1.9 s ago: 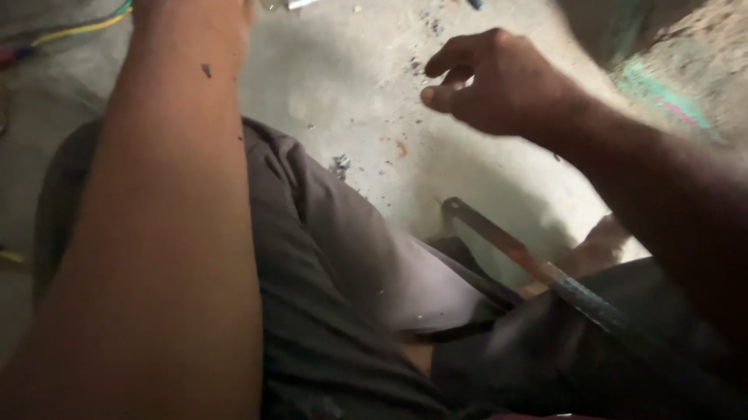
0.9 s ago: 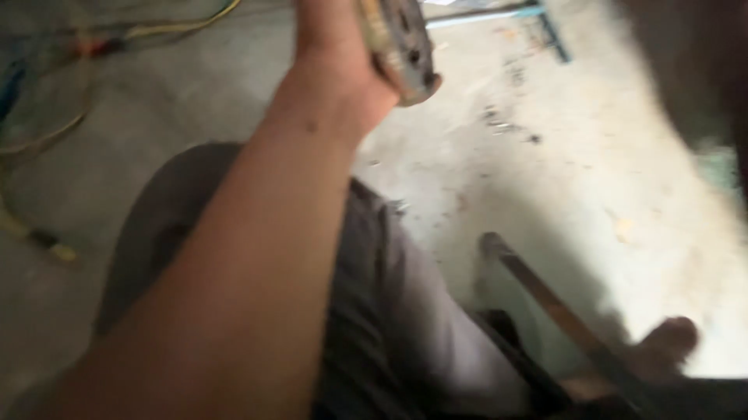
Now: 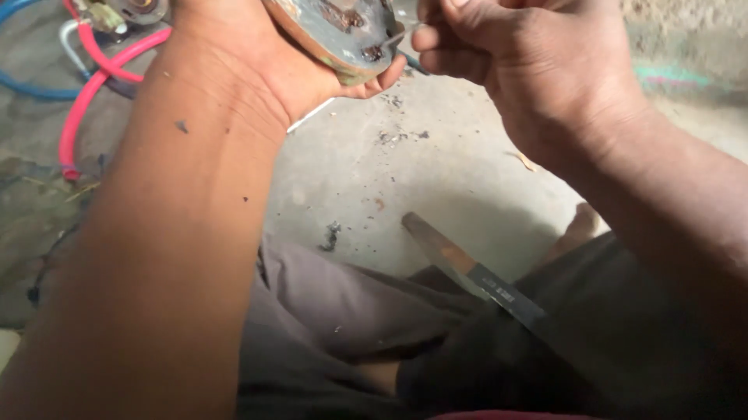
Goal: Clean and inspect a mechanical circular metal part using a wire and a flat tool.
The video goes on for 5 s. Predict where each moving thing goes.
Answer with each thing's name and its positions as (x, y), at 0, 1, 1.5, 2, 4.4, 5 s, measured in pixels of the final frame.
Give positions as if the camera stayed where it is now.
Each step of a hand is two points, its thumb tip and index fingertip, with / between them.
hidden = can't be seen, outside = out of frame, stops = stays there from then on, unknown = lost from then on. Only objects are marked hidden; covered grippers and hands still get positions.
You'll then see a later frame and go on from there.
round rusty metal plate with green back: (337, 29) (427, 21) outside outside (421, 21) (439, 37)
thin metal wire: (400, 37) (542, 56) (530, 12) hidden (509, 12) outside
right hand: outside/(438, 7) (497, 39)/(509, 59) (561, 16)/(566, 16) outside/(562, 14) outside/(564, 7) (501, 12)/(494, 40)

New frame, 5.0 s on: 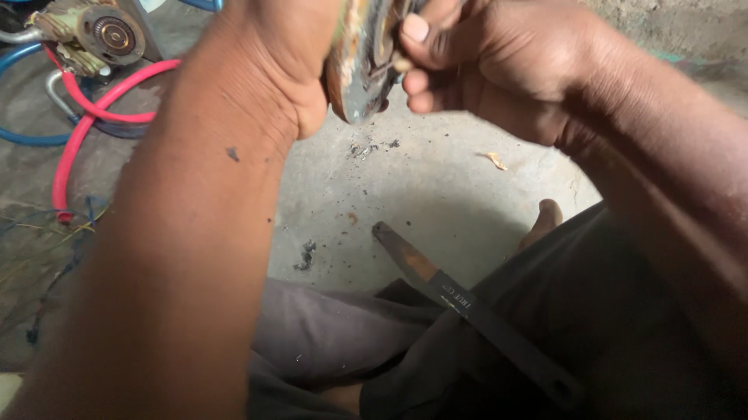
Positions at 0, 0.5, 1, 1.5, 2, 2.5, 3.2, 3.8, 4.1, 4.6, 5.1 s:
round rusty metal plate with green back: (365, 52) (324, 38) (340, 38) (328, 32) (332, 49) (337, 71) (296, 72) (344, 163) (354, 180) (332, 191) (349, 190)
thin metal wire: (413, 8) outside (438, 11) (452, 26) (465, 41) (460, 46) (490, 35) (459, 61) (445, 72) (538, 51) (464, 112)
left hand: outside outside outside outside outside outside/(376, 13) outside/(351, 20) (375, 207)/(352, 150) (389, 195)/(360, 138) (365, 102)/(349, 123) (363, 240)/(363, 159)
right hand: (405, 22)/(408, 47) outside outside outside (426, 32)/(434, 47) (405, 56)/(435, 63) (498, 18)/(510, 28) (488, 21)/(482, 46) (469, 56)/(469, 55) (462, 85)/(473, 92) (434, 182)/(459, 195)

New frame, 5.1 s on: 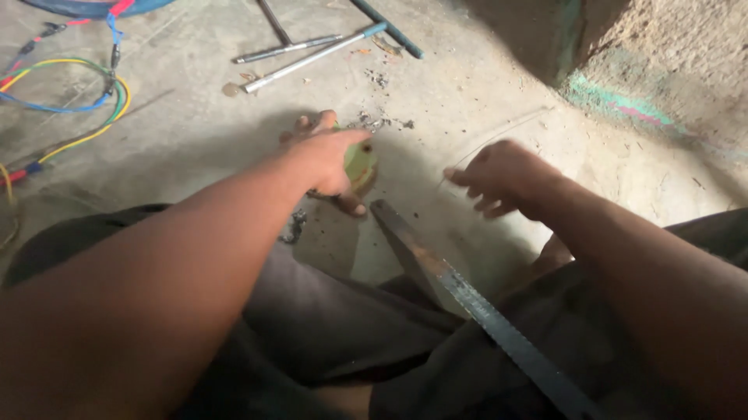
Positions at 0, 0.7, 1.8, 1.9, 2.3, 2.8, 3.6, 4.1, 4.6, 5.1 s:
round rusty metal plate with green back: (358, 163) (261, 74) (238, 93) (239, 66) (250, 100) (232, 64) (213, 71) (216, 77) (250, 92) (240, 100)
flat hacksaw blade: (479, 308) (408, 236) (254, 166) (229, 214) (299, 137) (198, 215) (346, 219) (264, 233) (275, 152) (240, 218)
left hand: (358, 219)/(369, 133) outside/(300, 15) (174, 33)/(295, 42) (159, 23)/(293, 32) (177, 27)/(298, 61) (162, 18)/(283, 44) (125, 6)/(276, 14) (147, 8)/(276, 25) (197, 13)/(310, 31) (190, 21)/(299, 46)
right hand: (445, 174)/(462, 193) (351, 131)/(348, 38) (256, 69)/(253, 20) (247, 104)/(238, 45) (286, 62)/(281, 9) (227, 95)/(214, 39) (290, 82)/(290, 46) (270, 129)/(263, 72) (284, 70)/(257, 16) (262, 88)/(244, 36)

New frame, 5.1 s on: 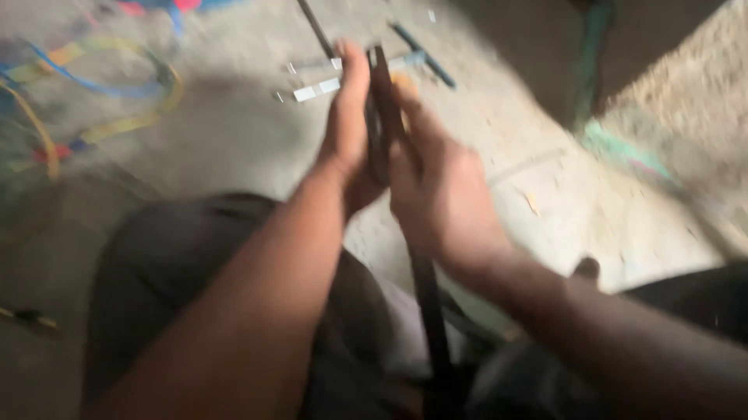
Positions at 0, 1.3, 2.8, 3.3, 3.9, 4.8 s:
round rusty metal plate with green back: (383, 126) (399, 124) (383, 97) (346, 76) (332, 65) (320, 68)
flat hacksaw blade: (418, 245) (447, 202) (504, 237) (452, 208) (517, 206) (489, 276)
left hand: (345, 43)/(420, 80) (352, 32)/(444, 93) (330, 33)/(415, 59) (294, 21)/(357, 26) (249, 18)/(334, 11) (248, 29)/(286, 16)
right hand: (411, 120)/(410, 73) (436, 96)/(432, 45) (411, 107)/(407, 64) (401, 92)/(402, 122) (437, 48)/(429, 87) (368, 78)/(369, 65)

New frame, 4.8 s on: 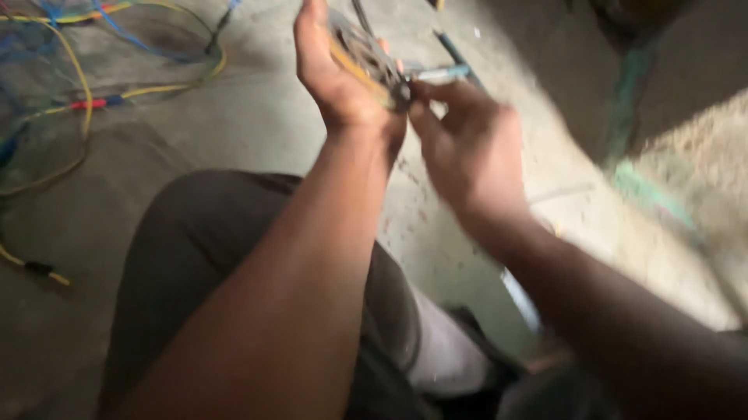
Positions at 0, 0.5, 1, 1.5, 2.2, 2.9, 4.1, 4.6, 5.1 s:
round rusty metal plate with green back: (365, 61) (351, 46) (354, 62) (354, 63) (362, 66) (372, 69) (409, 80) (409, 81) (409, 93)
flat hacksaw blade: (514, 286) (517, 239) (396, 92) (391, 99) (411, 69) (510, 268) (417, 119) (438, 107) (418, 144)
left hand: (302, 11)/(337, 4) (299, 27)/(331, 14) (286, 14)/(330, 4) (286, 9)/(334, 14) unknown
right hand: (415, 77)/(415, 64) (410, 78)/(414, 66) (410, 108)/(406, 90) (408, 111)/(403, 87) (424, 85)/(423, 84) (421, 109)/(425, 126) (431, 118)/(434, 110) (444, 88)/(444, 84) (439, 113)/(442, 105)

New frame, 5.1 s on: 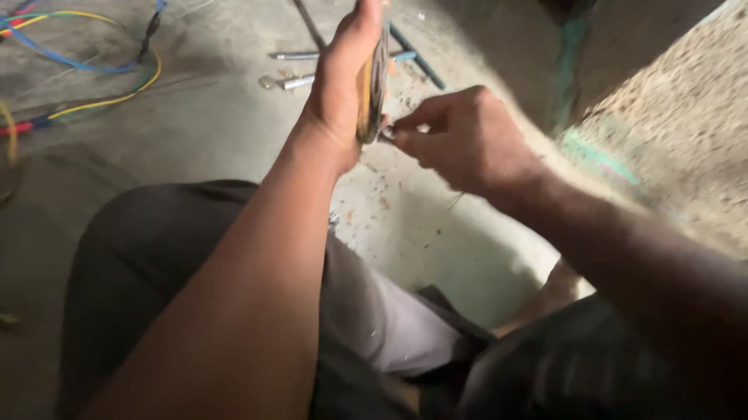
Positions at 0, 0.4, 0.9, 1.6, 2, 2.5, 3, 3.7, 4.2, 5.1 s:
round rusty metal plate with green back: (374, 79) (366, 61) (378, 63) (380, 90) (407, 97) (401, 89) (405, 85) (354, 67) (375, 69) (372, 54)
flat hacksaw blade: (388, 133) (409, 138) (437, 146) (431, 183) (454, 184) (452, 171) (459, 159) (427, 201) (457, 230) (529, 237)
left hand: outside/(394, 20) outside/(383, 24) outside/(412, 2) outside/(433, 22) outside/(434, 17) outside/(439, 23) outside/(444, 30) outside/(413, 12) outside/(374, 8) outside
right hand: (408, 99)/(410, 90) (442, 106)/(435, 92) (386, 24)/(398, 32) (414, 22)/(413, 17) (426, 21)/(426, 17) (413, 30)/(413, 26) (418, 24)/(414, 18) (388, 34)/(386, 18) (446, 120)/(428, 131) (480, 104)/(465, 104)

